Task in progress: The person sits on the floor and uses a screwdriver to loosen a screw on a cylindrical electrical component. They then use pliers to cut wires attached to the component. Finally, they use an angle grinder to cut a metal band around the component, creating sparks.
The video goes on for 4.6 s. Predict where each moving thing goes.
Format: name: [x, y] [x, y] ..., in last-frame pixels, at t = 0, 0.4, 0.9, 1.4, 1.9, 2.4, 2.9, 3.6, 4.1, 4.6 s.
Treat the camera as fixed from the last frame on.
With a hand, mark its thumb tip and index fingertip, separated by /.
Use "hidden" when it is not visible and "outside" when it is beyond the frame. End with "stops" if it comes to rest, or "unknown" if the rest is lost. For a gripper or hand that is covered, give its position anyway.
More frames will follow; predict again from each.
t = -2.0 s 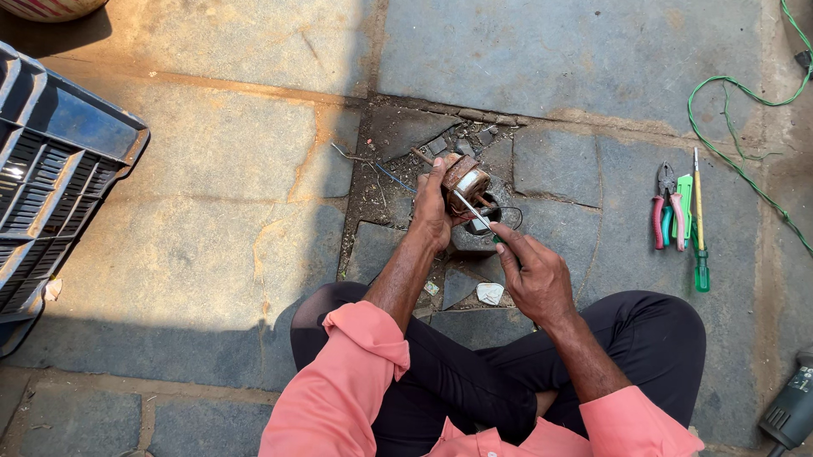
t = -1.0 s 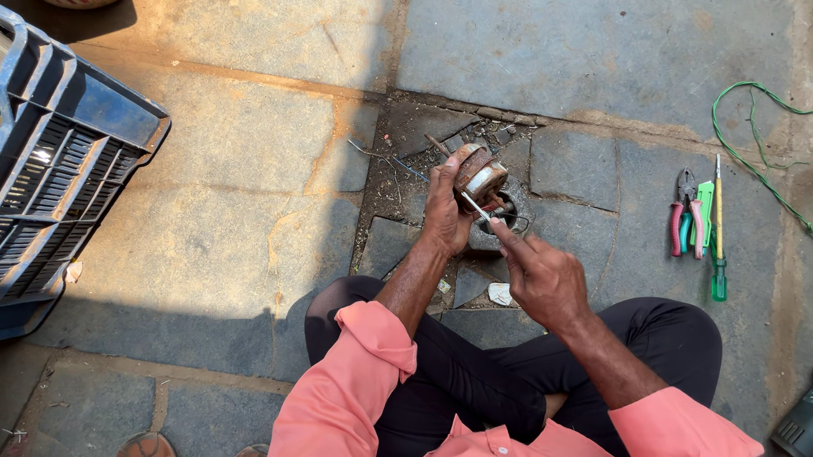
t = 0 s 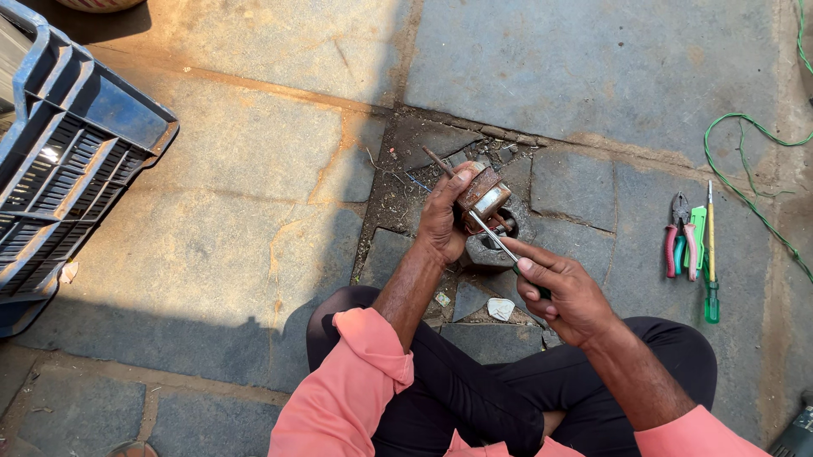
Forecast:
rusty cylindrical electric motor: [480, 192] [481, 194] [489, 196] [480, 201] [485, 204] [485, 202] [484, 207] [496, 200] [488, 201] [486, 204]
green-handled screwdriver with steel shaft: [509, 254] [517, 260] [518, 263] [501, 244] [515, 269] [511, 271] [499, 259] [516, 274] [550, 264] [545, 265]
left hand: [463, 175]/[473, 163] [464, 174]/[475, 166] [470, 172]/[482, 167] [466, 172]/[479, 170] [471, 178]/[481, 173] [467, 175]/[479, 175] [473, 178]/[484, 171] [482, 186]/[487, 169] [454, 178]/[491, 171] [443, 175]/[504, 176]
right hand: [522, 261]/[503, 240] [529, 265]/[509, 238] [527, 261]/[502, 243] [508, 276]/[501, 241] [520, 268]/[499, 248] [535, 266]/[505, 260] [504, 283]/[514, 250] [505, 291]/[510, 265] [539, 281]/[545, 252] [535, 287]/[538, 258]

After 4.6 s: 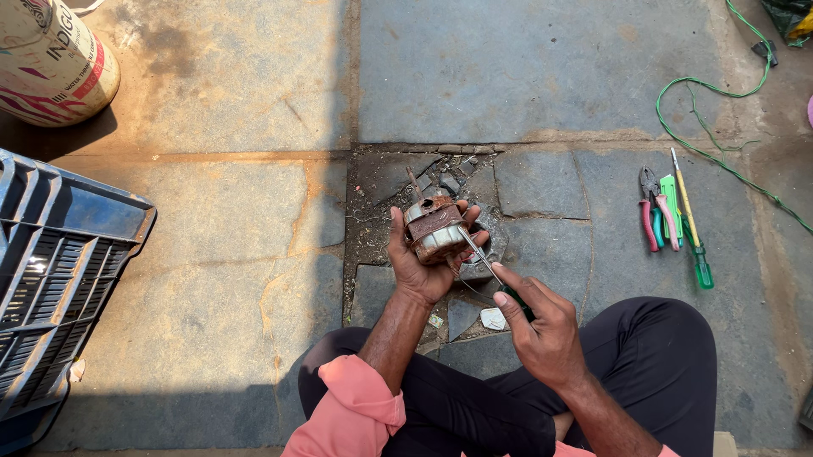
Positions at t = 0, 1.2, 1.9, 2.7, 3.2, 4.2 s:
rusty cylindrical electric motor: [436, 230] [455, 231] [406, 215] [483, 244] [481, 235] [463, 237]
green-handled screwdriver with steel shaft: [497, 277] [518, 269] [579, 259] [506, 247] stops
small grey box capacitor: hidden hidden [452, 227] hidden hidden [424, 252]
left hand: [387, 213]/[447, 199] [428, 210]/[452, 205] [365, 200]/[403, 191] [489, 233]/[462, 224] [440, 252]/[431, 250] [419, 241]/[424, 234]
right hand: [497, 299]/[495, 270] [522, 287]/[516, 263] [577, 265]/[577, 253] [474, 278]/[482, 216] [481, 265]/[481, 208] [573, 249]/[579, 230]

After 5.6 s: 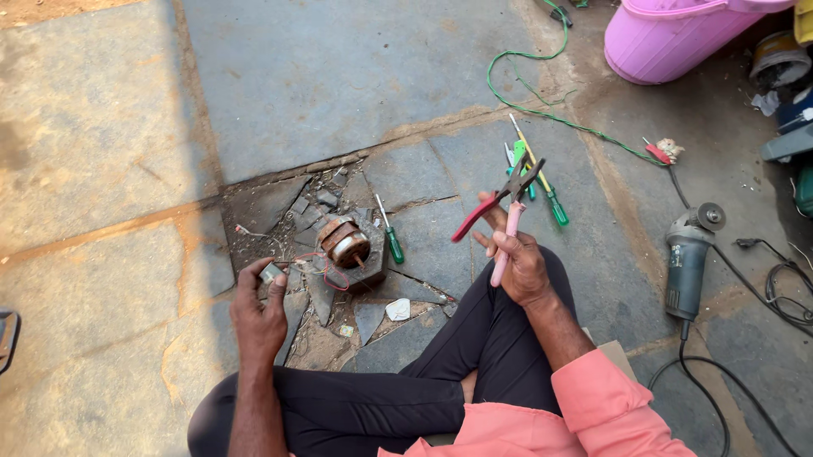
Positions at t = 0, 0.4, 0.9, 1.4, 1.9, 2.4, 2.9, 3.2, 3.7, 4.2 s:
red and pink handled pliers: [506, 213] [392, 306] [363, 323] [354, 327] [347, 314] [350, 318] [357, 304] [366, 294] [372, 355] [350, 317]
small grey box capacitor: [271, 274] [270, 275] [267, 278] [246, 282] [252, 291] hidden hidden hidden [269, 284] [304, 287]
left hand: [281, 274]/[270, 260] [283, 283]/[272, 254] [260, 284]/[269, 261] [229, 285]/[250, 269] [260, 284]/[263, 276] [316, 292]/[314, 290] [300, 295]/[304, 291] [307, 312]/[305, 282] [281, 287]/[266, 269] [313, 294]/[300, 274]
right hand: [501, 234]/[492, 243] [397, 332]/[409, 345] [377, 351]/[359, 338] [372, 352]/[353, 358] [358, 340]/[364, 349] [359, 340]/[348, 334] [373, 329]/[353, 326] [378, 313]/[361, 317] [386, 379]/[398, 387] [359, 344]/[364, 354]

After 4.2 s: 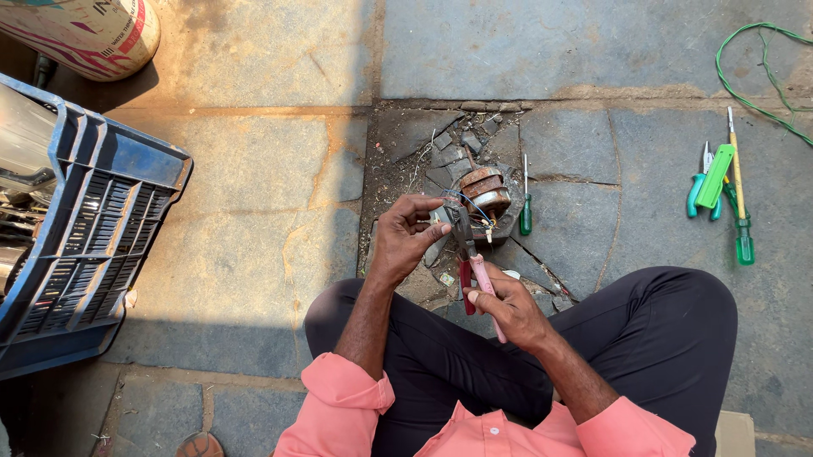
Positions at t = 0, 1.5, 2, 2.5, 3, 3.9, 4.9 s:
red and pink handled pliers: [473, 264] [480, 249] [480, 250] [480, 251] [482, 255] [485, 264] [479, 265]
left hand: [449, 229]/[441, 205] [462, 234]/[456, 204] [462, 233]/[456, 206] [458, 230]/[450, 204] [456, 231]/[450, 205] [454, 233]/[450, 217] [462, 237]/[457, 218]
right hand: [474, 293]/[474, 304] [463, 265]/[471, 266] [466, 261]/[469, 265] [470, 267]/[474, 255] [474, 273]/[476, 253] [478, 281]/[482, 249] [457, 276]/[472, 281]

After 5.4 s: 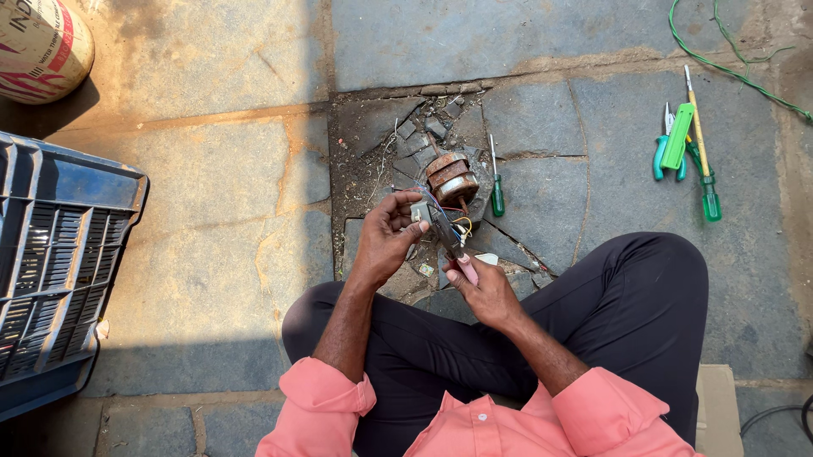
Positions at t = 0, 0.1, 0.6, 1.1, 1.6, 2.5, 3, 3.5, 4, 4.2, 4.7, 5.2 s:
red and pink handled pliers: [457, 255] [459, 254] [457, 252] [452, 267] [451, 261] [443, 262] [484, 240] [718, 154] [700, 240] [684, 248] [662, 217] [662, 217]
small grey box capacitor: [420, 213] [422, 213] [410, 208] [408, 231] [404, 229] [421, 239] [407, 229] [417, 243] [621, 160] [659, 60] stops
left hand: [427, 224]/[421, 201] [422, 219]/[423, 207] [398, 203]/[418, 222] [397, 231]/[410, 237] [384, 234]/[414, 246] [419, 245]/[422, 246] [403, 235]/[409, 225] [429, 258]/[427, 230] [602, 186]/[568, 160] [543, 191]/[540, 163] [436, 222]/[409, 213] [430, 221]/[437, 222]
right hand: [447, 274]/[448, 264] [450, 271]/[450, 263] [449, 269]/[454, 249] [442, 275]/[451, 245] [441, 279]/[441, 280] [436, 287]/[442, 271] [472, 251]/[460, 250] [700, 182]/[719, 173] [686, 263]/[700, 250] [680, 256]/[699, 250] [692, 235]/[726, 225] [508, 257]/[512, 233]

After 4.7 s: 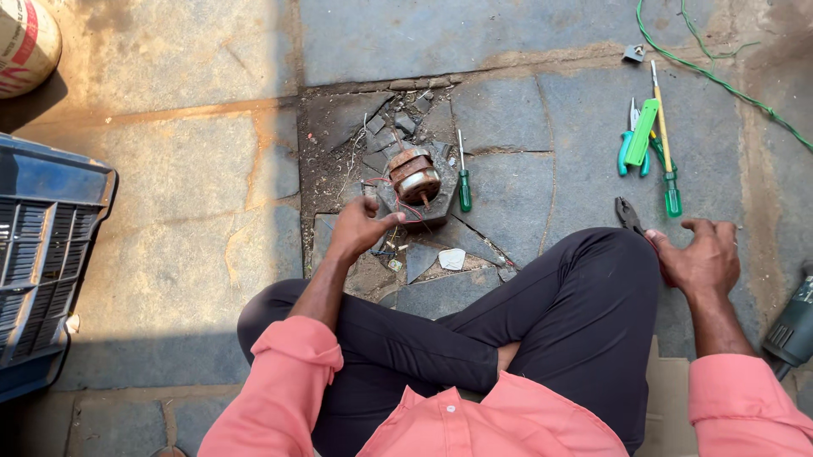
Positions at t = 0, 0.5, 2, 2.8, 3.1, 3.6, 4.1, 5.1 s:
left hand: [401, 218]/[376, 208] [395, 217]/[403, 218] [416, 230]/[417, 232] [417, 231]/[415, 238] [415, 227]/[416, 238] [403, 226]/[402, 228] [402, 209]/[401, 216] [421, 218]/[367, 164]
right hand: [653, 237]/[686, 228] [466, 255]/[471, 231] [419, 245]/[423, 239] [429, 239]/[423, 252] [434, 236]/[427, 250] [398, 285]/[406, 283] [404, 296]/[406, 289] [510, 229]/[510, 220]

